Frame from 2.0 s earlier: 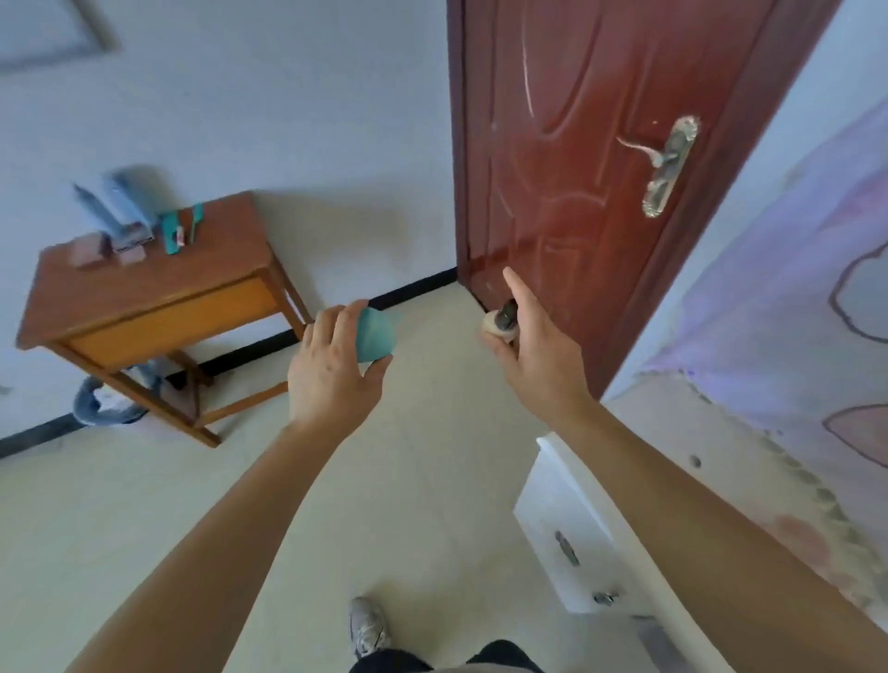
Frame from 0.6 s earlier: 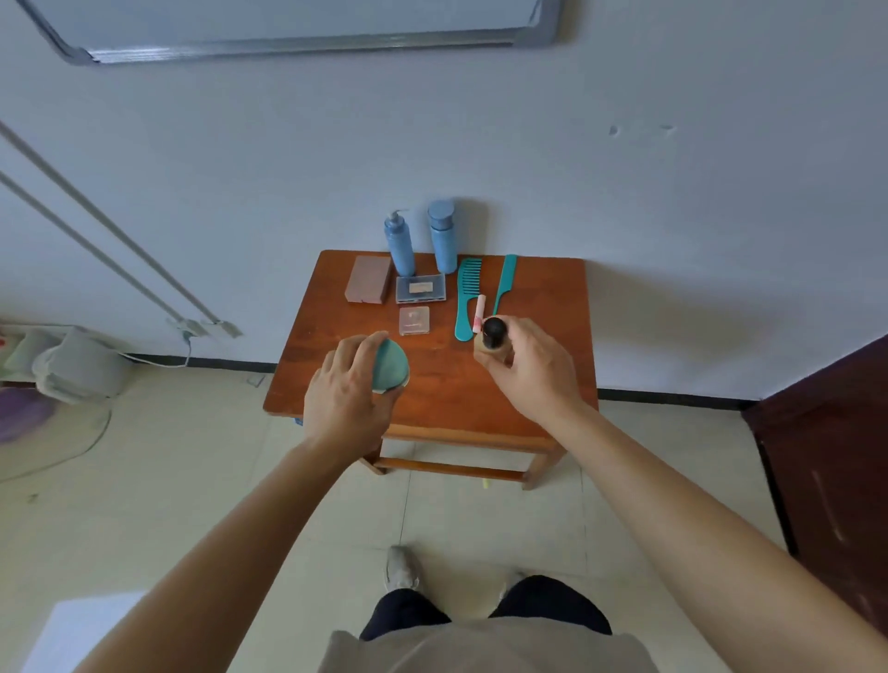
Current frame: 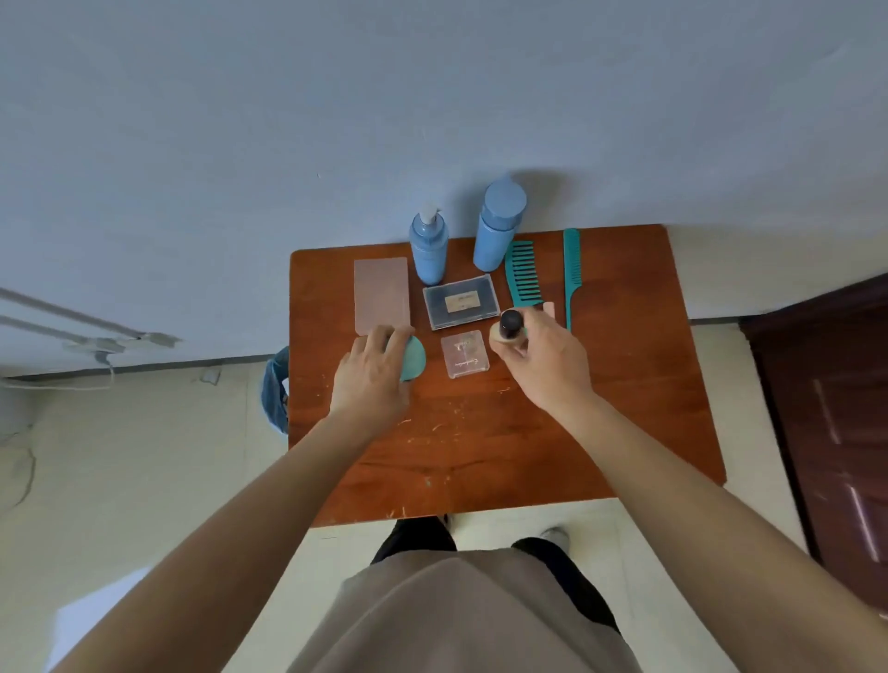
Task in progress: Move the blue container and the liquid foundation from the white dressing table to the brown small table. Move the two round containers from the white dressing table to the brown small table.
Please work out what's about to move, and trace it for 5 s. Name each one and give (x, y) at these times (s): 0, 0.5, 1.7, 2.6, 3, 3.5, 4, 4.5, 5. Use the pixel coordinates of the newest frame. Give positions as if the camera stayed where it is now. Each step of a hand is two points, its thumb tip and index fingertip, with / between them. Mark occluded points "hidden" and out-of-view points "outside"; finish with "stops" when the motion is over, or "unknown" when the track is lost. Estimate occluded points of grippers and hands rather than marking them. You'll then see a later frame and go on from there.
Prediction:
left hand: (408, 384)/(408, 326) (430, 364)/(414, 310) unknown
right hand: (494, 340)/(508, 326) (521, 364)/(530, 304) unknown

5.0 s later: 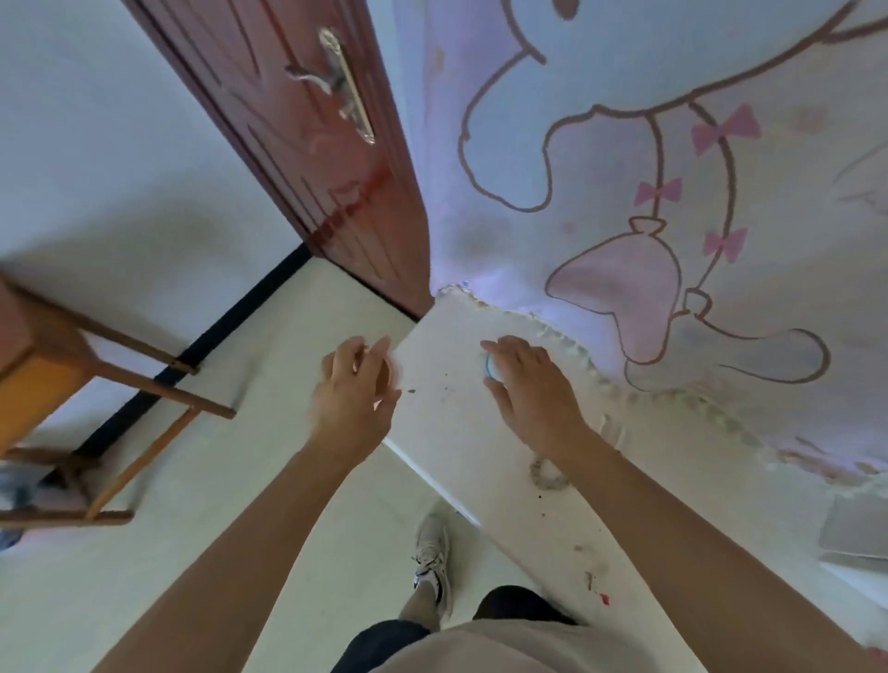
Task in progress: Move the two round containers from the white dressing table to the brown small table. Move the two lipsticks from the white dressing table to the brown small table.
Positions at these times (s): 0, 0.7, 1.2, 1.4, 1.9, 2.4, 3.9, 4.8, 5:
round pink powder container: (380, 372) outside outside outside outside outside outside stops
small round jar with white lid: (493, 365) outside outside outside outside outside outside stops
left hand: (394, 394)/(383, 342) outside outside outside outside outside outside outside outside
right hand: (494, 382)/(488, 348) outside outside outside outside outside outside outside outside

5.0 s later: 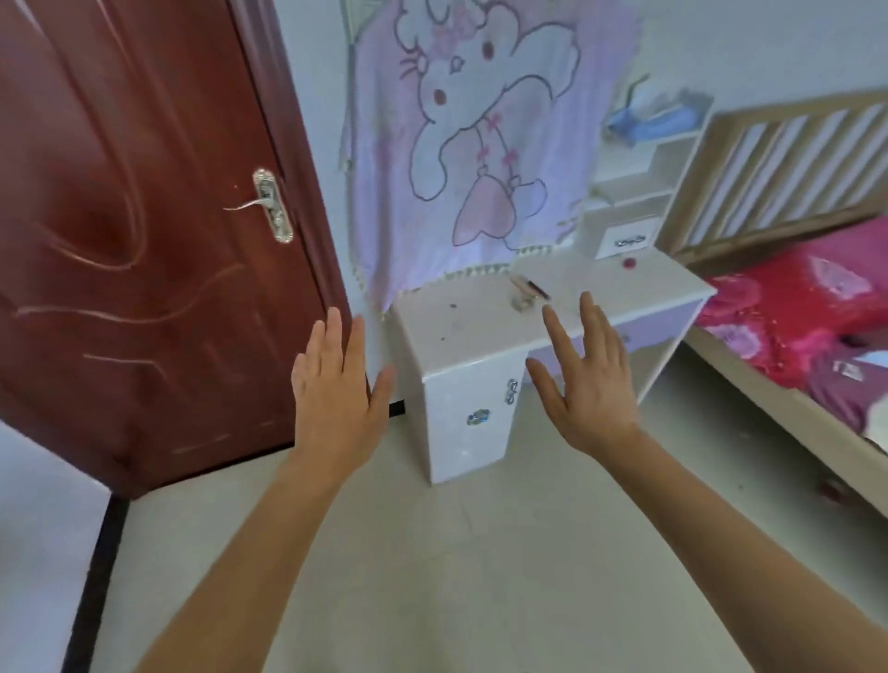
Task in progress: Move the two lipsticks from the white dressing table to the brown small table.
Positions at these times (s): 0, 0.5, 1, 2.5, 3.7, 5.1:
gold lipstick tube: (523, 287) (523, 287) (523, 287) (538, 278) (442, 349) hidden
dark red lipstick with silver cap: (537, 289) (537, 289) (537, 289) (576, 274) (450, 292) outside
left hand: (385, 366)/(356, 325) (572, 291)/(552, 261) (556, 259)/(543, 241) (540, 277)/(534, 276) (483, 370)/(462, 335) unknown
right hand: (536, 360)/(552, 311) (667, 310)/(684, 281) (638, 253)/(649, 229) (592, 275)/(584, 275) (475, 294)/(446, 277) outside

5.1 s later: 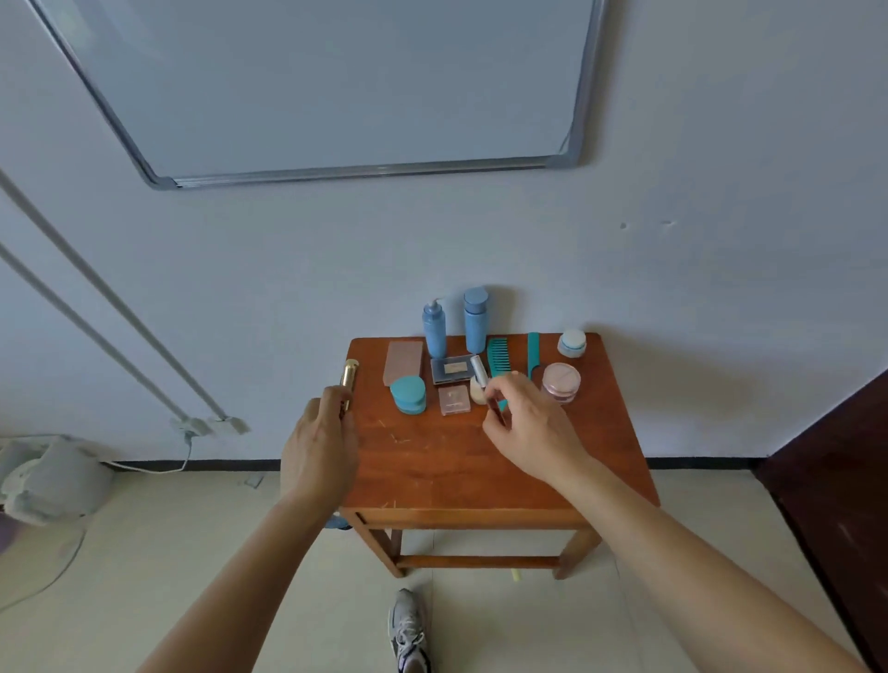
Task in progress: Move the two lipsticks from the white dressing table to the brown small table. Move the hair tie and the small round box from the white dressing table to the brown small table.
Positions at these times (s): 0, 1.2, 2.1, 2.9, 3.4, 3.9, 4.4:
gold lipstick tube: (348, 380) (375, 400) hidden hidden hidden hidden hidden
dark red lipstick with silver cap: (486, 384) (431, 409) stops
left hand: (345, 409)/(342, 395) (376, 407)/(370, 392) (709, 317)/(733, 258) unknown
right hand: (487, 416)/(490, 398) (434, 414)/(435, 394) (848, 469)/outside unknown

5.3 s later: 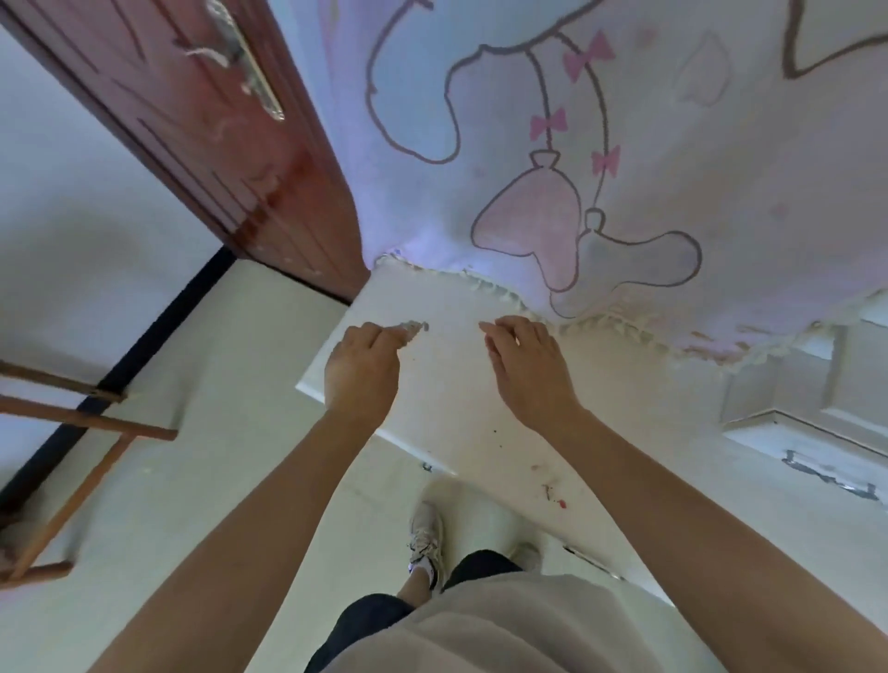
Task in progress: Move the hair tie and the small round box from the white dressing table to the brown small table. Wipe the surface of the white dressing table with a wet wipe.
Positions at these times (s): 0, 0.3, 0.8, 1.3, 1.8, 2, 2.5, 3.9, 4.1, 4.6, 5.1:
beige scrunchie hair tie: (408, 330) (121, 355) outside outside outside outside outside outside hidden hidden hidden
left hand: (381, 358)/(397, 343) (84, 386)/(80, 360) outside outside outside outside outside outside outside outside outside/(3, 467)
right hand: (499, 351)/(490, 329) (262, 331)/(240, 307) outside outside outside outside outside outside outside outside outside

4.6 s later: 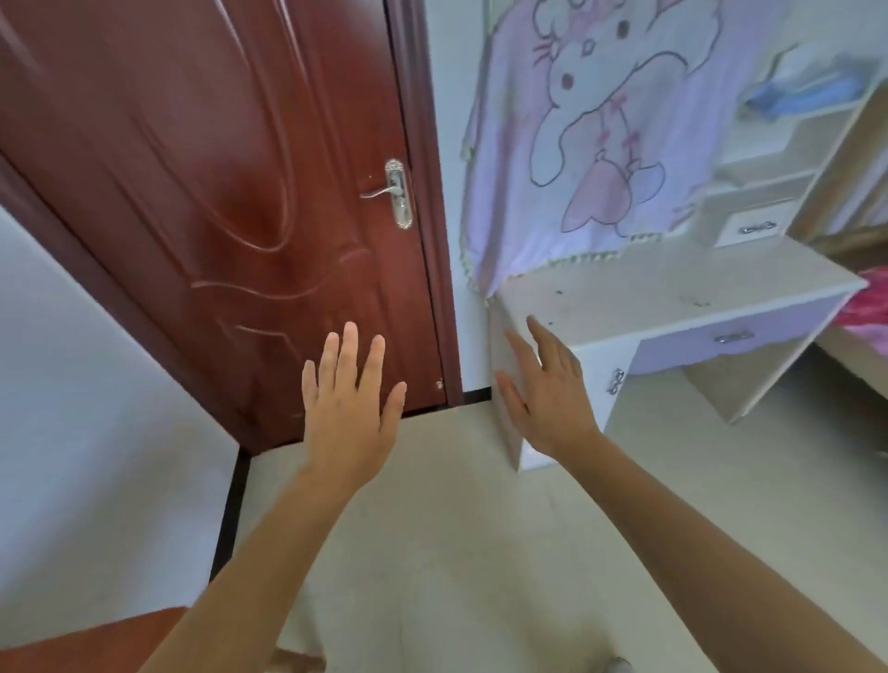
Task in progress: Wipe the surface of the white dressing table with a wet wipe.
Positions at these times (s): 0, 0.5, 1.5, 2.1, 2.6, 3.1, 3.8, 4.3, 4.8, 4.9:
white wet wipe: hidden hidden hidden hidden hidden hidden (848, 41) outside (851, 167) (839, 175)
left hand: (396, 388)/(374, 348) (697, 242)/(677, 209) (809, 98)/(796, 82) (822, 86)/(791, 79) (792, 89)/(789, 90) (784, 93)/(786, 89) (788, 88)/(784, 88) (794, 82)/(786, 89) (802, 136)/(789, 120) (792, 168)/(776, 158)
right hand: (504, 373)/(513, 336) (782, 263)/(803, 229) (854, 100)/(864, 80) (850, 80)/(832, 88) (822, 80)/(813, 84) (814, 82)/(807, 85) (874, 4)/(863, 15) outside (842, 139)/(832, 144) (835, 153)/(826, 158)

